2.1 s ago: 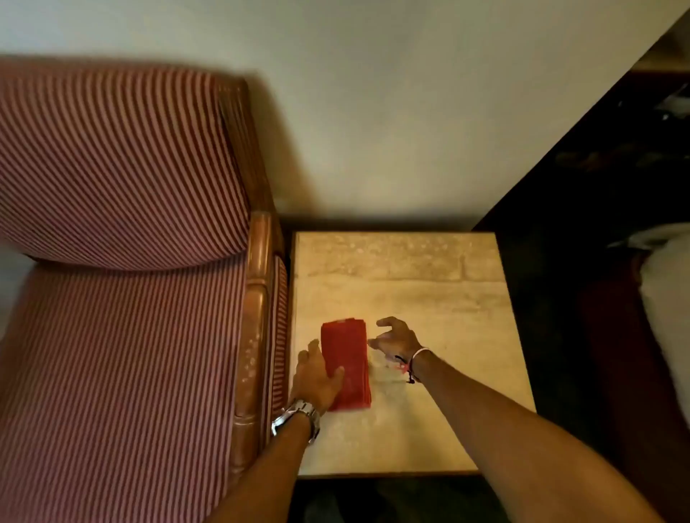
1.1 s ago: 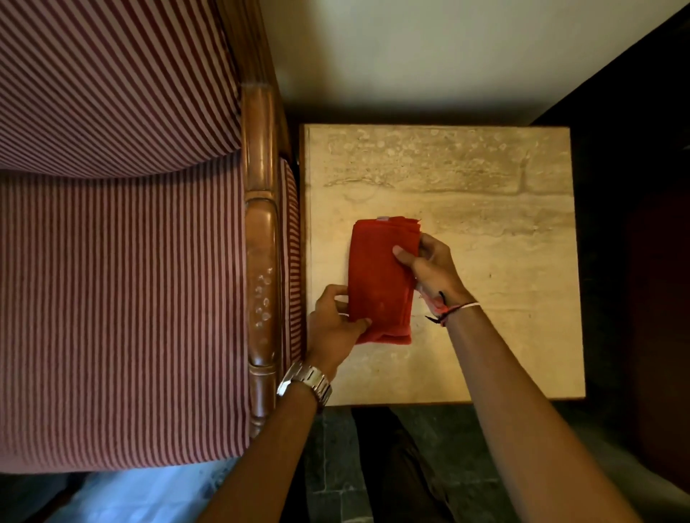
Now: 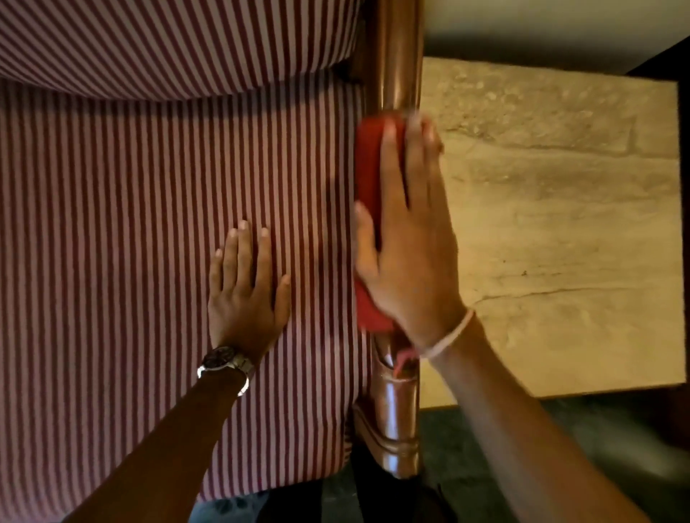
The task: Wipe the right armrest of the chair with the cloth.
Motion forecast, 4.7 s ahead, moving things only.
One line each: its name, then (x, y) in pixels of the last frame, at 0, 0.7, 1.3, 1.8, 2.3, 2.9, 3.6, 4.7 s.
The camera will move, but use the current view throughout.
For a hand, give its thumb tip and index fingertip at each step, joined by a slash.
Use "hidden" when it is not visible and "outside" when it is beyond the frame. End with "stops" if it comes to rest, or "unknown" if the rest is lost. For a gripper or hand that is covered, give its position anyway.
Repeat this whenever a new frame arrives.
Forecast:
folded red cloth: (391, 222) (397, 192) (397, 320) (395, 277) (394, 246) (395, 352) (392, 246) (391, 269)
left hand: (281, 273)/(258, 234) (280, 272)/(255, 231) (279, 274)/(255, 231) (279, 274)/(254, 234) (279, 275)/(254, 233) (280, 276)/(255, 233) (279, 276)/(255, 234) (378, 317)/(354, 269)
right hand: (359, 200)/(400, 133) (365, 202)/(396, 123) (350, 318)/(377, 249) (359, 264)/(392, 200) (361, 232)/(392, 166) (354, 339)/(381, 278) (354, 239)/(380, 165) (407, 212)/(415, 179)

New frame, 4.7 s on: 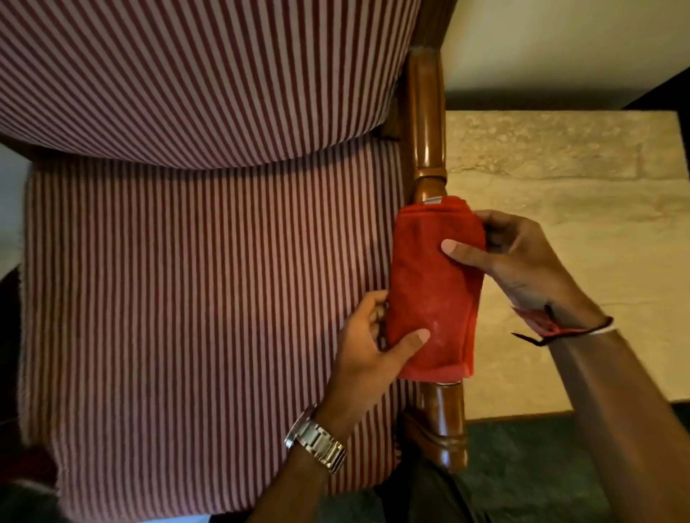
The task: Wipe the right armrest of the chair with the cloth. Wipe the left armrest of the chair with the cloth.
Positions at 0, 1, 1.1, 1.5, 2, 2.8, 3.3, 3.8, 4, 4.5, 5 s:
folded red cloth: (436, 291) outside outside outside outside outside outside outside outside outside outside
left hand: (426, 330)/(404, 292) outside outside outside outside outside outside outside outside outside outside
right hand: (445, 247)/(447, 219) outside outside/(2, 242) (111, 307)/(131, 266) (120, 306)/(138, 264) (121, 303)/(135, 263) (122, 306)/(137, 264) (122, 305)/(133, 263) (123, 306)/(133, 264) (118, 306)/(136, 265) (109, 308)/(129, 266)

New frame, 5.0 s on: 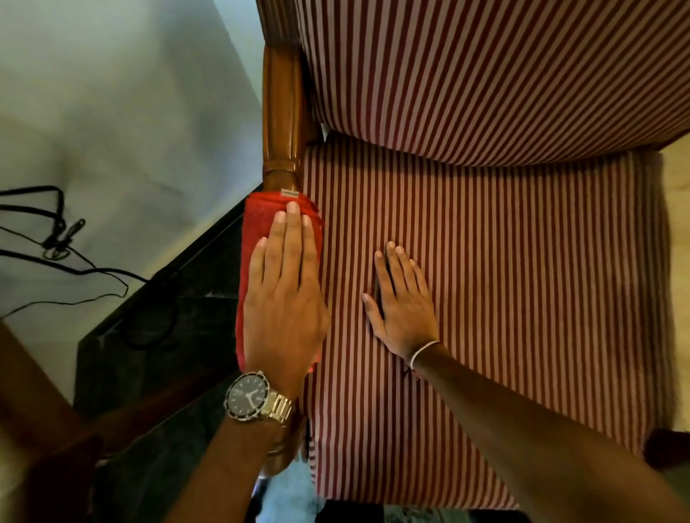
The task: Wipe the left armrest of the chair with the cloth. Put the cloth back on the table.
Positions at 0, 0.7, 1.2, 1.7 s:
folded red cloth: (279, 283) (301, 288) (576, 300) outside
left hand: (314, 275)/(299, 218) (295, 338)/(243, 299) (602, 373)/(522, 310) outside
right hand: (366, 292)/(383, 254) (329, 240)/(318, 225) (603, 213)/(570, 187) outside

